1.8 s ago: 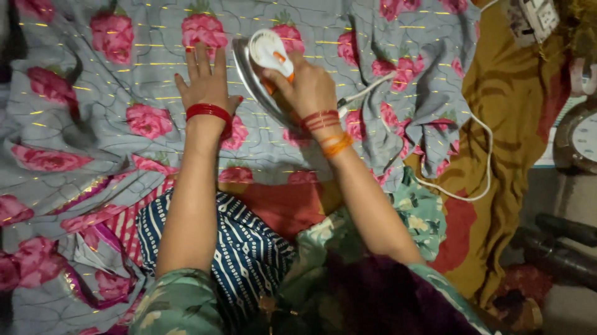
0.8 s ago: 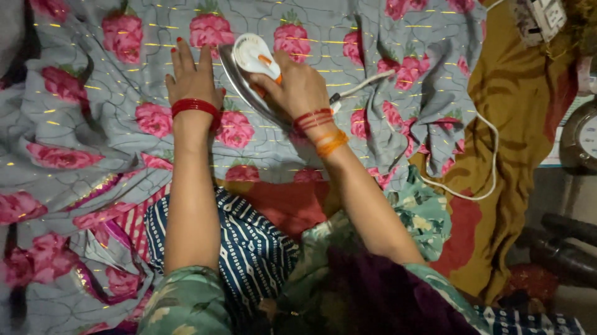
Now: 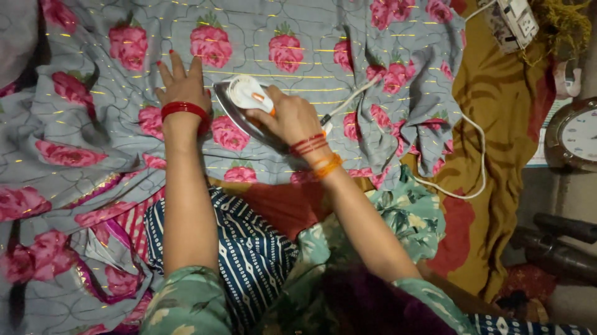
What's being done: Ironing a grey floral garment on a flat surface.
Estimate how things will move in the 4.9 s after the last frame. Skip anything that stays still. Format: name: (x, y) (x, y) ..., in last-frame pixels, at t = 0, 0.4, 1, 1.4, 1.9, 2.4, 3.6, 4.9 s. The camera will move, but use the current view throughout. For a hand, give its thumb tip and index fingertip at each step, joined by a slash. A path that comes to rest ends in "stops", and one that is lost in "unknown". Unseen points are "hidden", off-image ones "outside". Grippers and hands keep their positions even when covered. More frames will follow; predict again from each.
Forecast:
white and orange electric iron: (257, 110) (243, 77) (251, 94) (253, 108) (271, 102) (294, 92) (305, 58) (288, 59)
left hand: (206, 93)/(196, 57) (205, 95)/(196, 56) (202, 95)/(186, 54) (206, 94)/(184, 54) (218, 92)/(187, 51) (244, 92)/(228, 53) (260, 104)/(245, 57) (248, 106)/(228, 60)
right hand: (246, 111)/(269, 94) (233, 77)/(257, 65) (240, 91)/(264, 81) (244, 108)/(267, 94) (263, 101)/(285, 89) (286, 88)/(308, 82) (297, 50)/(322, 50) (280, 49)/(306, 45)

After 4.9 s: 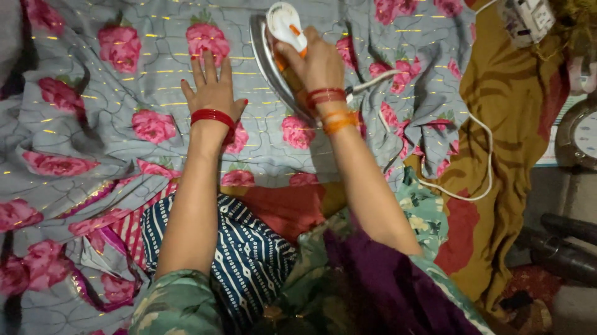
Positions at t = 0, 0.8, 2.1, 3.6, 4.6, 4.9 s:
white and orange electric iron: (286, 56) (273, 60) (319, 58) (339, 133) (319, 106) (305, 116)
grey garment with pink roses: (174, 97) (174, 97) (174, 97) (180, 83) (177, 88) (177, 92)
left hand: (246, 104)/(225, 57) (241, 106)/(222, 58) (233, 99)/(219, 53) (272, 47)/(263, 26) (143, 111)/(97, 94) (119, 91)/(100, 81)
right hand: (278, 46)/(305, 41) (265, 53)/(291, 43) (313, 48)/(335, 41) (336, 139)/(351, 125) (313, 98)/(336, 94) (303, 111)/(323, 102)

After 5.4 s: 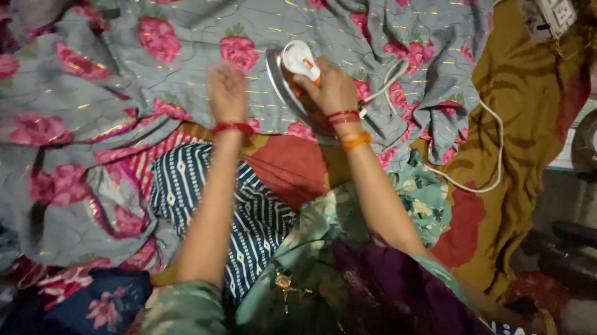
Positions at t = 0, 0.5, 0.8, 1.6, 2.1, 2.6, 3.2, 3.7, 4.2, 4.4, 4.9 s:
white and orange electric iron: (301, 84) (301, 97) (299, 118) (279, 117) (229, 83) (230, 119) (217, 95) (222, 84) (256, 95) (273, 104) (272, 69)
grey garment with pink roses: (191, 71) (191, 71) (196, 81) (198, 82) (188, 82) (198, 81) (192, 81) (192, 80) (186, 80) stops
left hand: (238, 79)/(228, 69) (246, 117)/(244, 114) (249, 126)/(241, 104) (206, 105)/(207, 106) (204, 113)/(191, 101) (180, 80)/(179, 63) (175, 82)/(176, 62) (189, 83)/(188, 65) (219, 93)/(209, 63) (238, 92)/(219, 62) (238, 97)/(220, 68)
right hand: (294, 79)/(316, 69) (295, 93)/(313, 76) (296, 117)/(312, 99) (276, 122)/(288, 99) (218, 85)/(239, 65) (224, 126)/(240, 105) (207, 93)/(232, 79) (211, 79)/(237, 70) (246, 91)/(272, 83) (264, 98)/(289, 95) (264, 61)/(287, 53)

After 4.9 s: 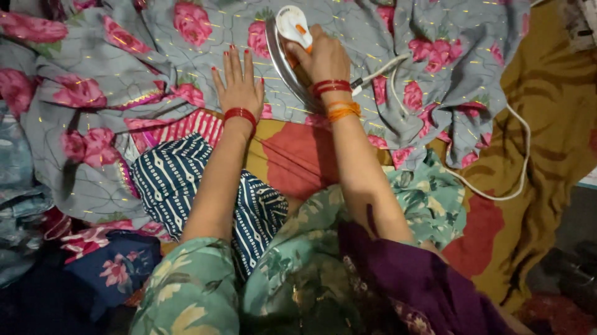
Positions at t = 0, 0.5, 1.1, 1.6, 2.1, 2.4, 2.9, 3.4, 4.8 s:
white and orange electric iron: (298, 52) (324, 97) (342, 69) (355, 83) (356, 92) (344, 116) (344, 73) (319, 106) (292, 74)
left hand: (261, 80)/(247, 49) (289, 94)/(287, 62) (286, 95)/(284, 63) (286, 96)/(284, 63) (282, 86)/(271, 55) (280, 85)/(267, 55) (278, 87)/(264, 57) (277, 88)/(264, 58) (260, 81)/(242, 48)
right hand: (290, 43)/(313, 38) (317, 90)/(340, 87) (336, 60)/(359, 53) (350, 76)/(372, 73) (352, 85)/(372, 75) (338, 115)/(356, 106) (337, 67)/(359, 60) (313, 107)/(334, 92) (285, 68)/(308, 57)

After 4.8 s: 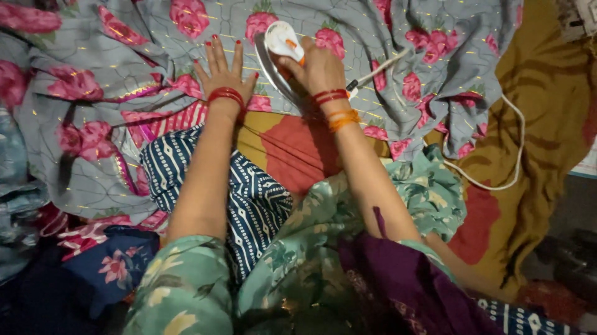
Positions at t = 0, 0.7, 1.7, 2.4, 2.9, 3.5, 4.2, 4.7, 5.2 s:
white and orange electric iron: (287, 65) (277, 41) (264, 25) (252, 49) (276, 58) (302, 30) (335, 72) (345, 40) (344, 76)
left hand: (255, 74)/(236, 39) (247, 72)/(231, 39) (218, 56)/(225, 15) (213, 41)/(219, 14) (230, 39)/(223, 12) (259, 43)/(250, 7) (292, 63)/(288, 23) (285, 60)/(274, 13) (302, 86)/(297, 30)
right hand: (281, 59)/(303, 47) (268, 35)/(293, 27) (254, 17)/(280, 7) (245, 47)/(270, 35) (269, 52)/(294, 50) (296, 25)/(321, 23) (332, 65)/(354, 67) (341, 29)/(363, 28) (339, 69)/(360, 68)

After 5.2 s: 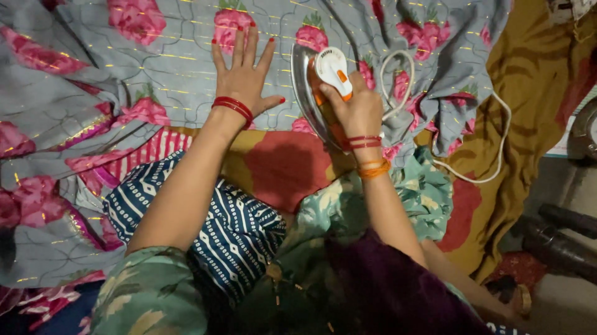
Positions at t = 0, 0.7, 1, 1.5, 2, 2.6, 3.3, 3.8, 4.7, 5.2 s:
white and orange electric iron: (328, 93) (314, 78) (301, 85) (294, 33) (273, 99) (262, 36) (247, 56) (268, 66) (287, 40) (317, 90)
left hand: (281, 101)/(270, 38) (261, 91)/(245, 27) (249, 82)/(226, 16) (235, 74)/(223, 20) (224, 71)/(214, 17) (213, 69)/(204, 14) (207, 60)/(195, 13) (226, 72)/(200, 12) (247, 87)/(233, 24) (260, 92)/(255, 32)
right hand: (323, 86)/(346, 82) (310, 72)/(334, 66) (294, 83)/(318, 73) (284, 23)/(311, 15) (266, 101)/(291, 86) (252, 28)/(282, 16) (237, 54)/(268, 41) (261, 59)/(291, 53) (282, 27)/(306, 17) (310, 82)/(335, 81)

